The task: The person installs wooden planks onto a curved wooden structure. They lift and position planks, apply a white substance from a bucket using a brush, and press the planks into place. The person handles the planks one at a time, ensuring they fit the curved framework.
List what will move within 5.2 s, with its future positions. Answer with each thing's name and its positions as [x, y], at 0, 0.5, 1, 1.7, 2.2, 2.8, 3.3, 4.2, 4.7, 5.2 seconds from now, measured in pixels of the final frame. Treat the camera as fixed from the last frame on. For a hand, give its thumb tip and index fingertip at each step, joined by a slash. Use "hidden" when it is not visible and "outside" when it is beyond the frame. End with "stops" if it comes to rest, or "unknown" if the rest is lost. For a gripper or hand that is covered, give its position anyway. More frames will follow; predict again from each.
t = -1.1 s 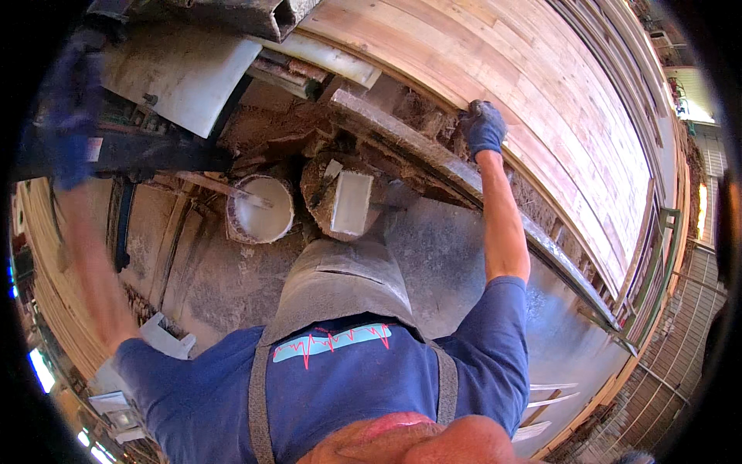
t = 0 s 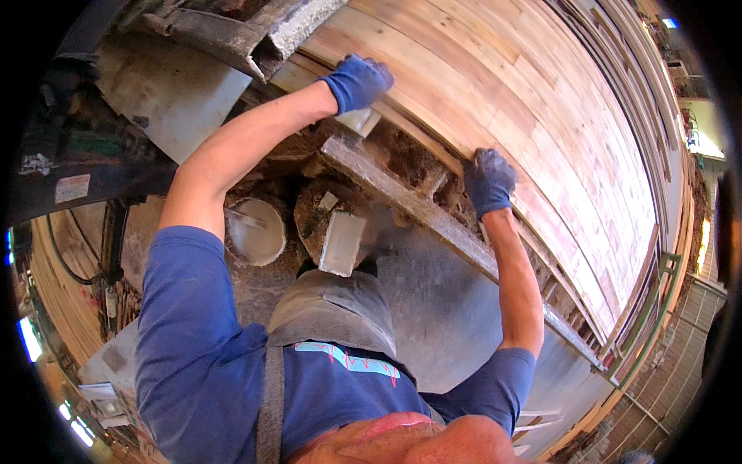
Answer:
long thin wooden plank: [458, 146] [451, 131] [449, 130] [435, 154] [441, 162] [505, 215] [517, 221] [521, 215] [520, 219] [516, 215]
long thin wooden plank: [450, 159] [450, 159] [450, 159] [429, 163] [435, 177] [501, 224] [517, 230] [516, 221] [513, 226] [510, 220]
left hand: [375, 88]/[380, 79] [383, 86]/[389, 71] [372, 81]/[377, 60] [353, 108]/[358, 95] [349, 111]/[352, 93] [345, 93]/[355, 78] [332, 78]/[341, 65] [341, 71]/[348, 59] [344, 75]/[352, 62] [333, 79]/[342, 66]
right hand: [471, 164]/[480, 162] [479, 147]/[482, 145] [477, 147]/[480, 145] [446, 184]/[452, 177] [476, 172]/[483, 169] [513, 241]/[505, 238] [533, 243]/[525, 242] [547, 250]/[544, 248] [526, 259]/[528, 261] [543, 255]/[546, 257]

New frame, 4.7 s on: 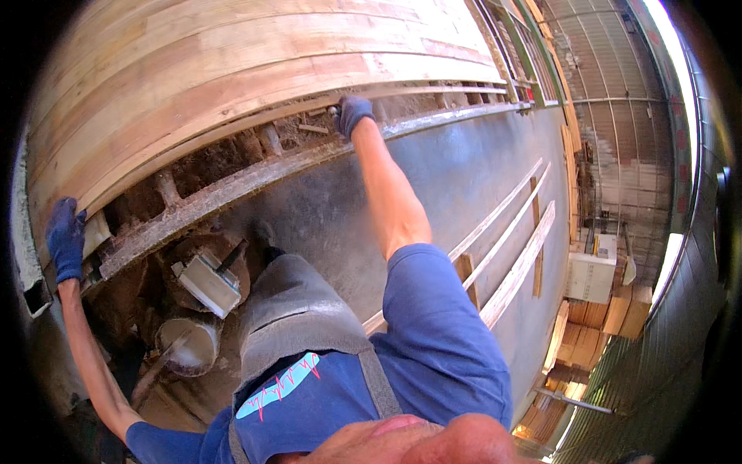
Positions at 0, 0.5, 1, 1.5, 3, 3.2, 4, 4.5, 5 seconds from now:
long thin wooden plank: [278, 101] [267, 105] [273, 101] [274, 103] [209, 98] [179, 124] [102, 182] [103, 173] [103, 175]
left hand: [77, 215]/[70, 203] [78, 226]/[71, 212] [74, 218]/[69, 206] [74, 216]/[69, 203] [141, 292]/[131, 291] [123, 304]/[110, 305] [90, 225]/[63, 234] stops
right hand: [336, 112]/[340, 111] [336, 94]/[345, 91] [325, 93]/[341, 75] [330, 94]/[342, 78] [347, 91]/[359, 74] [251, 118]/[246, 85] [159, 132]/[155, 112] [167, 119]/[166, 100] [170, 120]/[164, 102]

